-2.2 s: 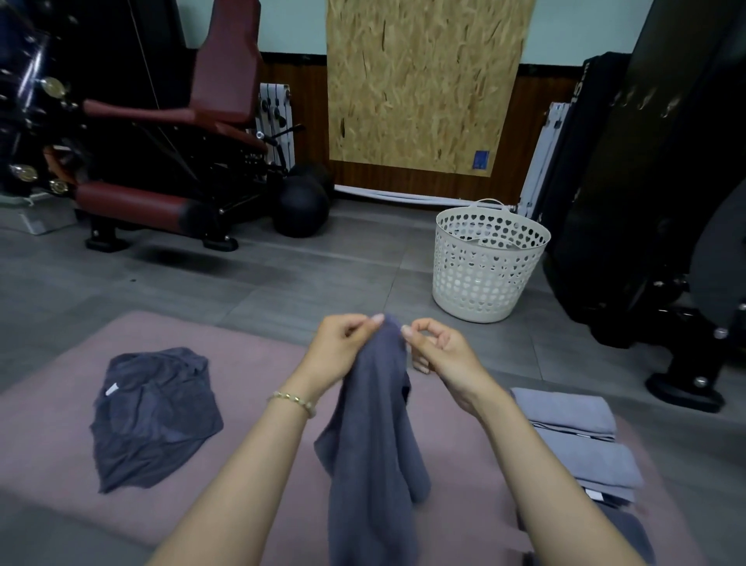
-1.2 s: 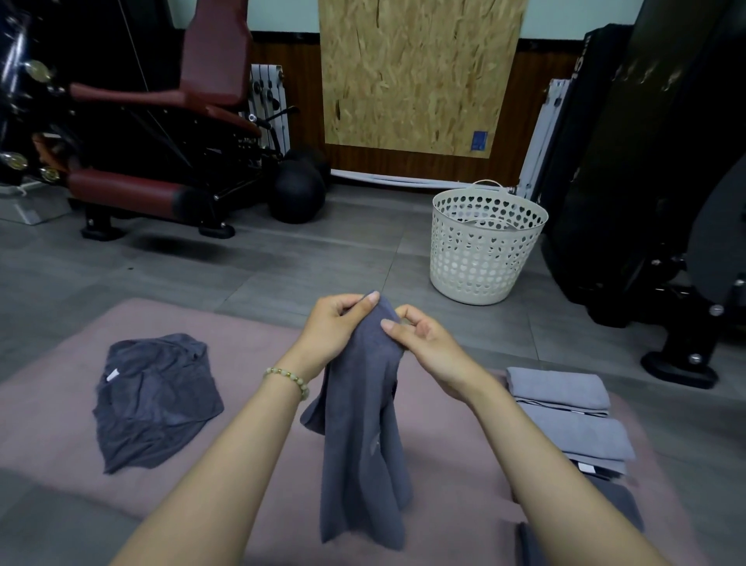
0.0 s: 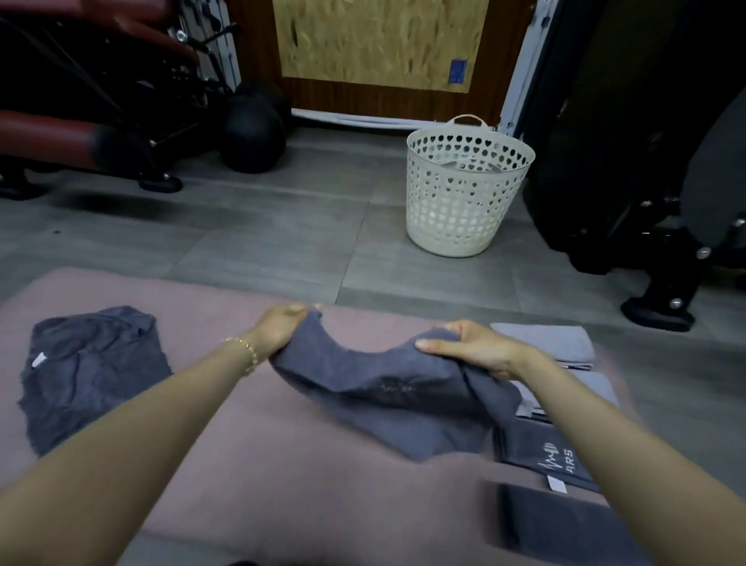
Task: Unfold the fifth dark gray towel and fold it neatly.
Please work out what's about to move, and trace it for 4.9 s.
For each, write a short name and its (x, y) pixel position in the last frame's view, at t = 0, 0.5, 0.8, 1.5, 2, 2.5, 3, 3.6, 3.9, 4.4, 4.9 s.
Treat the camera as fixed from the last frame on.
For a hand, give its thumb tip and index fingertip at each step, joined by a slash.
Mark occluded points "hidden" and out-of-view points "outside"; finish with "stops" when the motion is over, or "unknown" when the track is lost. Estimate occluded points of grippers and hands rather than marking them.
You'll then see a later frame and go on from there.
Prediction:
dark gray towel with white logo: (396, 391) (347, 443) (347, 441) (339, 436) (347, 400) (380, 325) (395, 374) (370, 298) (367, 353) (353, 440) (354, 452)
left hand: (319, 314)/(320, 323) (289, 409)/(287, 418) (314, 406)/(314, 404) (328, 391)/(341, 402) (301, 332)/(293, 352) (209, 220)/(213, 246) (192, 185)/(170, 203) (175, 150)/(186, 170) (230, 295)/(230, 308) (264, 424)/(256, 430) (287, 382)/(281, 384)
right hand: (415, 349)/(421, 355) (389, 436)/(410, 423) (376, 384)/(375, 390) (344, 392)/(336, 396) (391, 354)/(389, 357) (565, 276)/(545, 275) (627, 225)/(646, 236) (568, 202)/(560, 206) (504, 332)/(503, 332) (441, 438)/(439, 442) (435, 399)/(441, 401)

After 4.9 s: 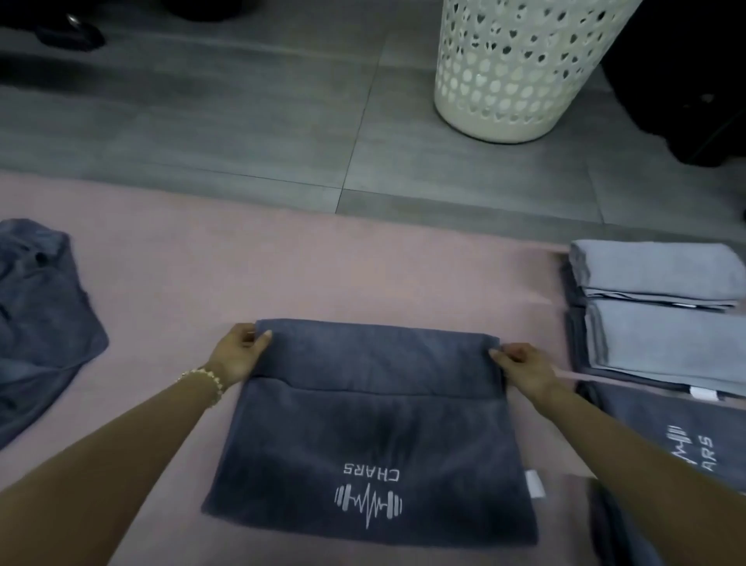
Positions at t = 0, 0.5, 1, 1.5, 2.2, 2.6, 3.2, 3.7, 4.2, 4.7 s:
dark gray towel with white logo: (373, 432) (372, 429) (375, 429) (375, 399) (373, 398) (372, 405) (372, 404) (428, 410) (450, 409) (450, 415)
left hand: (269, 332)/(261, 334) (253, 316)/(257, 318) (282, 406)/(266, 395) (276, 340)/(269, 352) (248, 400)/(247, 424) (250, 423)/(232, 419) (279, 398)/(269, 394) (389, 371)/(396, 350) (460, 378)/(441, 330) (453, 367)/(439, 352)
right hand: (491, 355)/(498, 356) (489, 332)/(487, 337) (453, 438)/(466, 424) (477, 342)/(476, 346) (483, 413)/(493, 443) (481, 412)/(504, 399) (428, 419)/(433, 375) (474, 355)/(436, 370) (487, 376)/(500, 384) (493, 391)/(510, 417)

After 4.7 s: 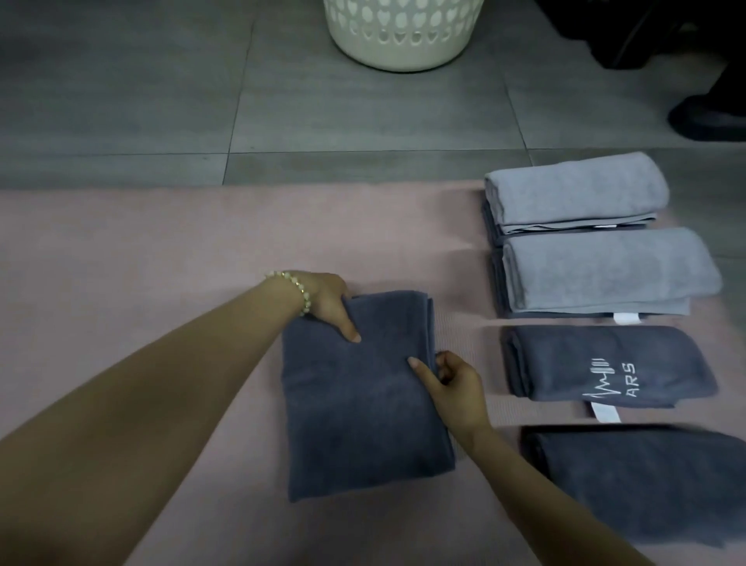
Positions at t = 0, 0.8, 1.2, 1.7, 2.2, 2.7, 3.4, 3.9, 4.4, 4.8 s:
dark gray towel with white logo: (366, 394) (277, 328) (328, 369) (333, 359) (313, 427) (320, 395) (320, 405) (322, 404) (308, 421) (346, 398)
left hand: (361, 342)/(351, 327) (192, 333)/(248, 287) (250, 402)/(234, 356) (298, 437)/(308, 384) (268, 447)/(226, 450) (239, 379)/(247, 393) (278, 393)/(288, 364) (271, 393)/(223, 380) (249, 390)/(267, 376) (336, 370)/(345, 354)
right hand: (411, 359)/(432, 383) (378, 341)/(367, 331) (399, 389)/(413, 360) (350, 450)/(342, 387) (347, 455)/(361, 452) (381, 375)/(388, 373) (293, 392)/(306, 359) (344, 392)/(356, 354) (339, 404)/(351, 426) (370, 370)/(388, 350)

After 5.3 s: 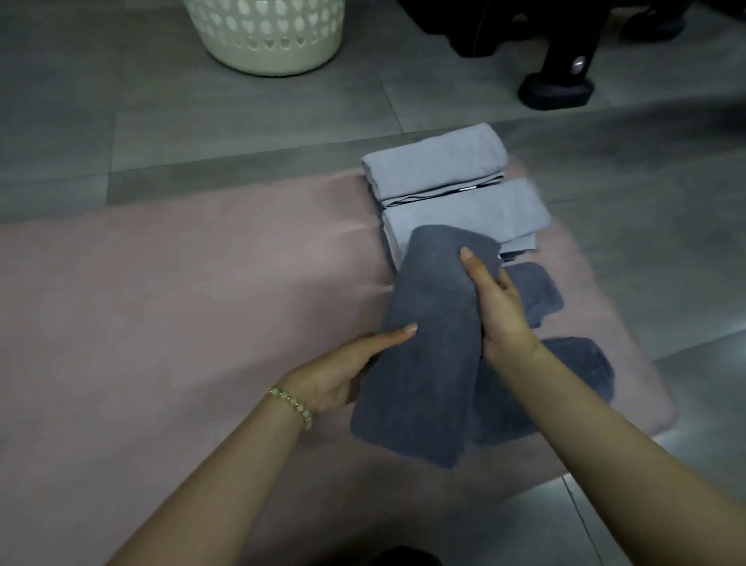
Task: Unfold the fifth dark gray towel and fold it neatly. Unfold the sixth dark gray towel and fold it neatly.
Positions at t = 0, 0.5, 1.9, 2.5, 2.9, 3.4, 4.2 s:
dark gray towel with white logo: (429, 344) (484, 273) hidden hidden hidden hidden hidden
left hand: (414, 335)/(431, 346) (441, 275)/(409, 266) outside outside outside unknown
right hand: (463, 255)/(460, 256) (559, 252)/(564, 266) (17, 436)/(26, 386) outside outside unknown

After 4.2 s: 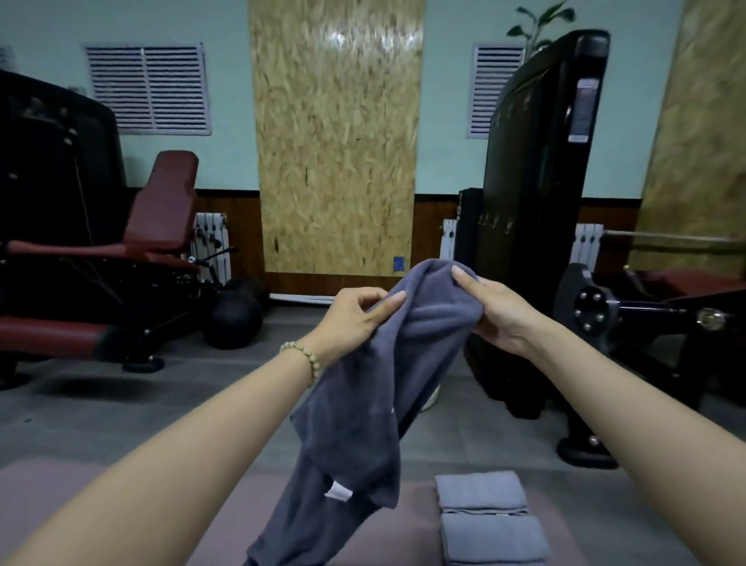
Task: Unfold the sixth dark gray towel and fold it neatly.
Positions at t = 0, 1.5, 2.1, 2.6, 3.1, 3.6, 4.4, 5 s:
dark gray towel with white logo: (364, 408) (346, 562) (344, 559) (343, 548) (358, 455) outside outside outside
left hand: (401, 293)/(390, 319) (366, 402)/(368, 421) (382, 436)/(390, 442) (363, 480)/(362, 496) (331, 369)/(344, 381) (345, 468)/(344, 479) outside (292, 520)/(300, 520)
right hand: (449, 268)/(434, 277) (343, 446)/(347, 449) (396, 417)/(413, 390) (395, 397)/(389, 403) (451, 383)/(452, 396) (444, 468)/(459, 480) outside (361, 527)/(349, 545)

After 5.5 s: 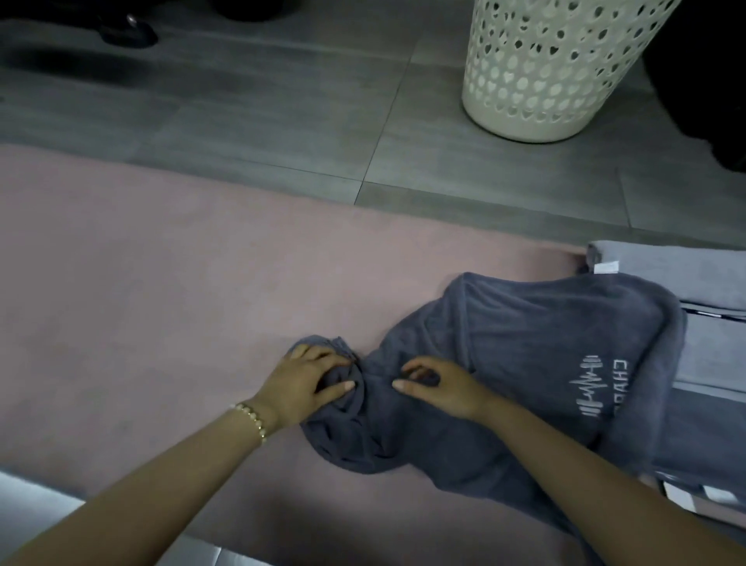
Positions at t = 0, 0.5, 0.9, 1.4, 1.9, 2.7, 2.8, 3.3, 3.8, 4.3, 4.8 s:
dark gray towel with white logo: (495, 385) (493, 392) (487, 391) (482, 388) (378, 329) (391, 347) (387, 349) (439, 371) (487, 377) (497, 376) (484, 376)
left hand: (356, 385)/(350, 364) (335, 352)/(329, 341) (325, 357)/(322, 376) (341, 354)/(323, 375) (214, 215)/(187, 210) (190, 315)/(232, 316) (161, 322)/(210, 326) (343, 264)/(357, 282) (484, 330)/(465, 353) (476, 369)/(480, 374) (453, 384)/(460, 396)
right hand: (393, 388)/(400, 375) (376, 392)/(385, 389) (382, 388)/(388, 397) (380, 394)/(384, 395) (331, 202)/(351, 172) (297, 414)/(314, 417) (299, 440)/(305, 440) (448, 364)/(441, 361) (624, 437)/(675, 439) (604, 452)/(644, 462) (578, 496)/(573, 484)

